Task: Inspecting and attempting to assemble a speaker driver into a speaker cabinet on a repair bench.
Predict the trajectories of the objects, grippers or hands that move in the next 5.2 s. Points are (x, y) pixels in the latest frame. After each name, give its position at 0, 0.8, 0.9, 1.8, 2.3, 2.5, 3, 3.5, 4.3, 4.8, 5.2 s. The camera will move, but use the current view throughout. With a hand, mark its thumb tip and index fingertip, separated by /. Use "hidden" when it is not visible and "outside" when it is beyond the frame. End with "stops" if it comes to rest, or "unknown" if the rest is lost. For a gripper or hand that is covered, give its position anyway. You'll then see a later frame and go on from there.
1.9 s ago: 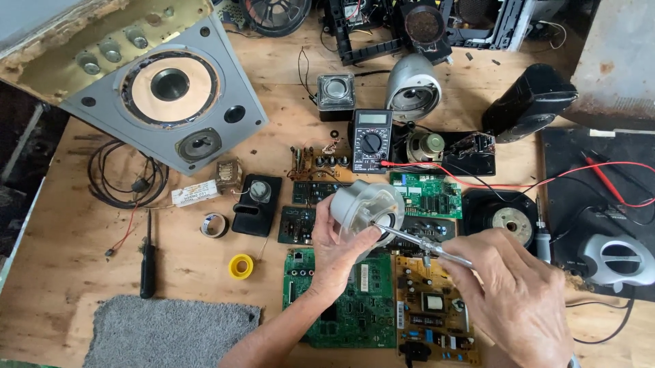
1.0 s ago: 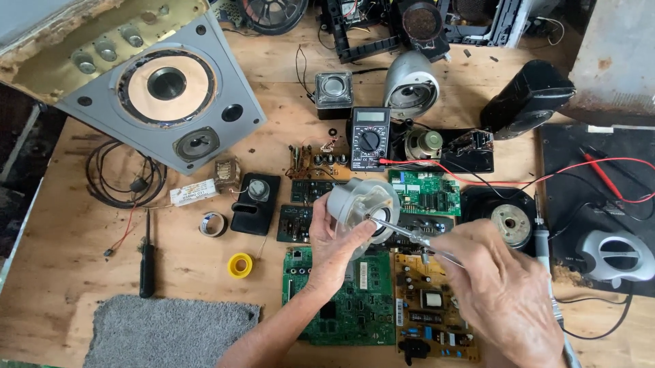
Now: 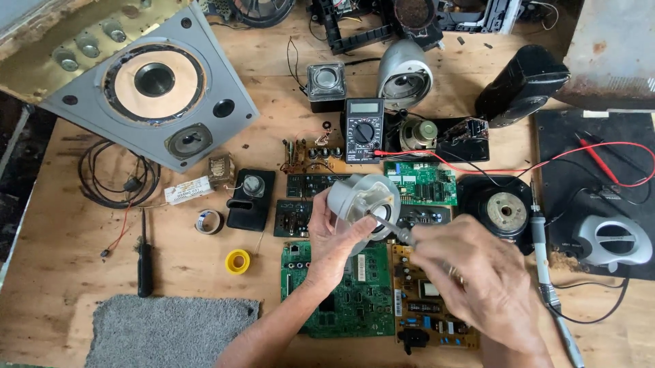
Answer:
small speaker in translucent grey plastic housing: (364, 206) (367, 206) (366, 207) (375, 218) (379, 220) (378, 220) (385, 232) (385, 235) (381, 230) (378, 226) (379, 224)
clear-handled tester screwdriver: (405, 236) (410, 239) (414, 246) hidden hidden hidden (480, 253) (455, 232) (444, 223) (433, 205) (429, 200)
left hand: (371, 225)/(345, 192) (365, 225)/(343, 191) (364, 226)/(341, 191) (368, 224)/(348, 197) (373, 229)/(351, 202) (374, 232)/(353, 200) (373, 244)/(358, 206) (375, 250)/(359, 208) (376, 249)/(357, 206) (369, 233)/(356, 204) (366, 219)/(361, 206)
right hand: (409, 269)/(424, 241) (408, 256)/(427, 245) (401, 259)/(435, 242) (497, 278)/(500, 277) (476, 274)/(487, 272) (475, 275)/(487, 270) (455, 252)/(451, 249) (414, 231)/(416, 231) (410, 225)/(417, 217) (398, 211)/(400, 208) (399, 209)/(402, 206)

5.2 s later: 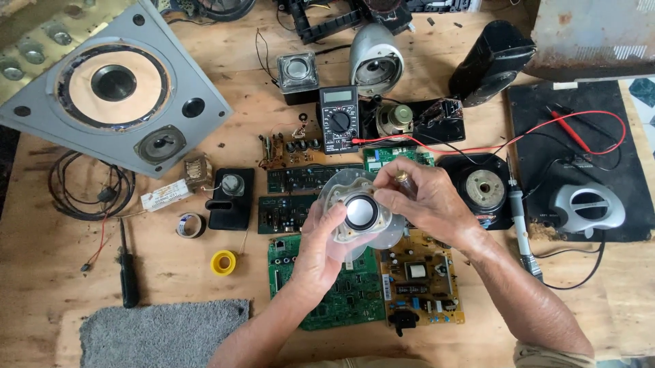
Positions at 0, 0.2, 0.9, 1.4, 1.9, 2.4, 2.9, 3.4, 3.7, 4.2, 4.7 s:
clear-handled tester screwdriver: (404, 182) (437, 176) (461, 187) (455, 189) (451, 189) (448, 187) (431, 196) (430, 192) (414, 204) (405, 244) (416, 202)
left hand: (345, 206)/(340, 194) (344, 206)/(340, 195) (341, 214)/(339, 191) (345, 217)/(347, 197) (347, 217)/(345, 199) (347, 218)/(345, 197) (344, 215)/(344, 195) (341, 212)/(336, 190) (339, 212)/(334, 191) (334, 209)/(331, 185) (331, 211)/(326, 188)
right hand: (377, 194)/(379, 190) (428, 189)/(405, 181) (482, 191)/(501, 168) (459, 194)/(502, 169) (456, 192)/(494, 166) (453, 188)/(494, 164) (426, 203)/(443, 183) (433, 201)/(458, 180) (421, 221)/(439, 208) (426, 276)/(405, 267) (418, 216)/(439, 207)

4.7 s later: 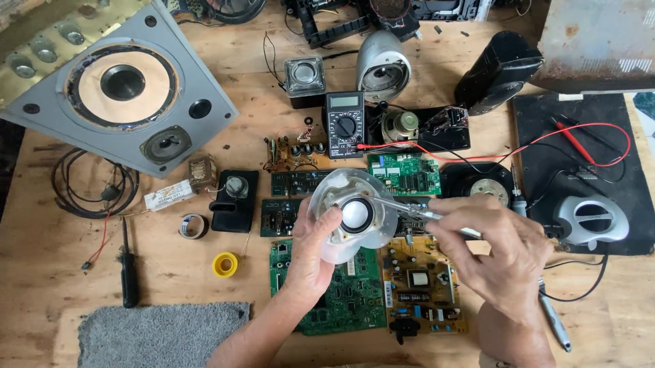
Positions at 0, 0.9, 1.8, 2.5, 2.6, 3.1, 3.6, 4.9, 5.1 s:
small speaker in translucent grey plastic housing: (352, 212) (357, 216) (364, 249) (360, 247) (361, 248) (360, 247) (356, 248) (357, 254) (358, 254)
clear-handled tester screwdriver: (423, 213) (434, 212) (449, 236) (444, 232) (444, 232) (441, 232) (431, 251) (460, 239) (455, 250)
left hand: (335, 218)/(330, 195) (337, 218)/(335, 190) (345, 252)/(342, 222) (344, 253)/(337, 224) (345, 254)/(337, 226) (346, 254)/(335, 225) (335, 246)/(339, 221) (333, 253)/(341, 225) (336, 253)/(342, 226)
right hand: (424, 227)/(446, 218) (449, 219)/(469, 225) (477, 237)/(491, 236) (472, 231)/(485, 232) (470, 231)/(483, 231) (465, 236)/(480, 235) (446, 270)/(458, 271) (485, 251)/(511, 233) (481, 257)/(499, 242)

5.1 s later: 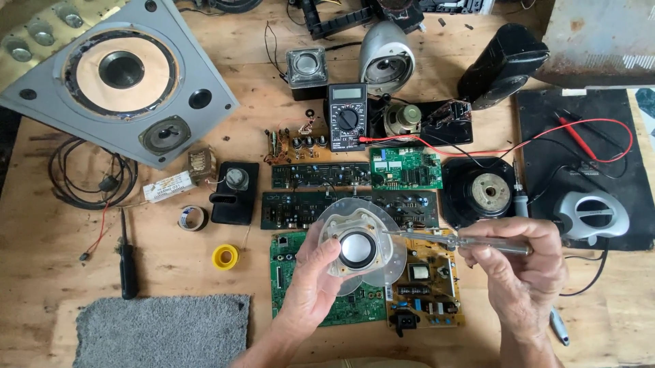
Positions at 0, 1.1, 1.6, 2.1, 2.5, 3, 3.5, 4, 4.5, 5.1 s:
small speaker in translucent grey plastic housing: (358, 244) (360, 246) (353, 244) (349, 242) (335, 233) (324, 227) (318, 224) (322, 227) (337, 234) (336, 236)
clear-handled tester screwdriver: (456, 240) (447, 240) (438, 250) (438, 242) (423, 247) (397, 258) (390, 253) (387, 241) (402, 239) (422, 227)
left hand: (336, 243)/(343, 217) (340, 249)/(340, 222) (338, 251)/(332, 220) (335, 253)/(323, 216) (325, 250)/(313, 215) (321, 246)/(295, 215) (320, 244)/(288, 211) (325, 247)/(293, 213) (317, 241)/(315, 209) (313, 245)/(311, 208)
right hand: (482, 248)/(500, 233) (468, 247)/(488, 234) (458, 267)/(469, 252) (450, 252)/(461, 239) (428, 261)/(444, 246) (400, 280)/(414, 260) (390, 289)/(410, 249) (394, 259)/(410, 240) (404, 250)/(426, 236) (442, 237)/(428, 226)

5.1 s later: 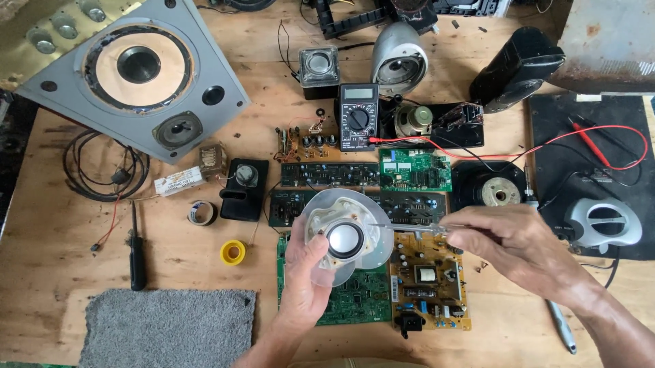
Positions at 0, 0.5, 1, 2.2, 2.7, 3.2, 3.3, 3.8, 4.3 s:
small speaker in translucent grey plastic housing: (346, 234) (347, 237) (348, 237) (340, 231) (330, 227) (333, 230) stops
clear-handled tester screwdriver: (433, 228) (433, 227) (431, 224) (405, 247) (390, 239) (405, 235) (407, 231) (400, 231) (396, 228)
left hand: (323, 241)/(321, 205) (329, 246)/(321, 213) (330, 245)/(321, 215) (333, 243)/(315, 214) (331, 246)/(302, 214) (330, 247)/(305, 215) stops
right hand: (454, 238)/(439, 227) (448, 242)/(441, 214) (448, 238)/(439, 214) (442, 256)/(422, 243) (404, 268)/(401, 235) (416, 246)/(421, 235) (416, 244)/(422, 228) (419, 233)/(422, 232) (426, 228)/(416, 230)

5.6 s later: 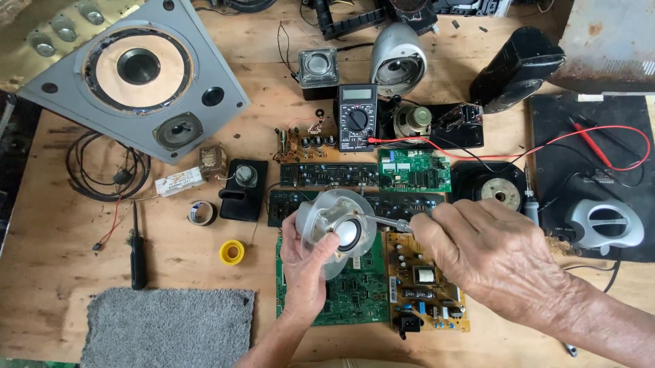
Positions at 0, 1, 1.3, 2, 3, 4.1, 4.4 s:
small speaker in translucent grey plastic housing: (337, 228) (339, 226) (347, 226) (360, 230) (364, 229) (354, 233) (354, 233)
clear-handled tester screwdriver: (400, 225) (441, 221) (528, 222) (487, 267) (485, 239) (409, 227) (406, 223)
left hand: (331, 240)/(311, 213) (325, 234)/(315, 209) (331, 234)/(321, 198) (348, 239)/(334, 200) (345, 237)/(336, 211) (345, 255)/(324, 214) (346, 255)/(325, 214)
right hand: (434, 220)/(423, 222) (469, 241)/(461, 216) (546, 241)/(534, 230) (498, 270)/(493, 257) (463, 257)/(465, 248) (391, 249)/(390, 246) (390, 248)/(387, 245)

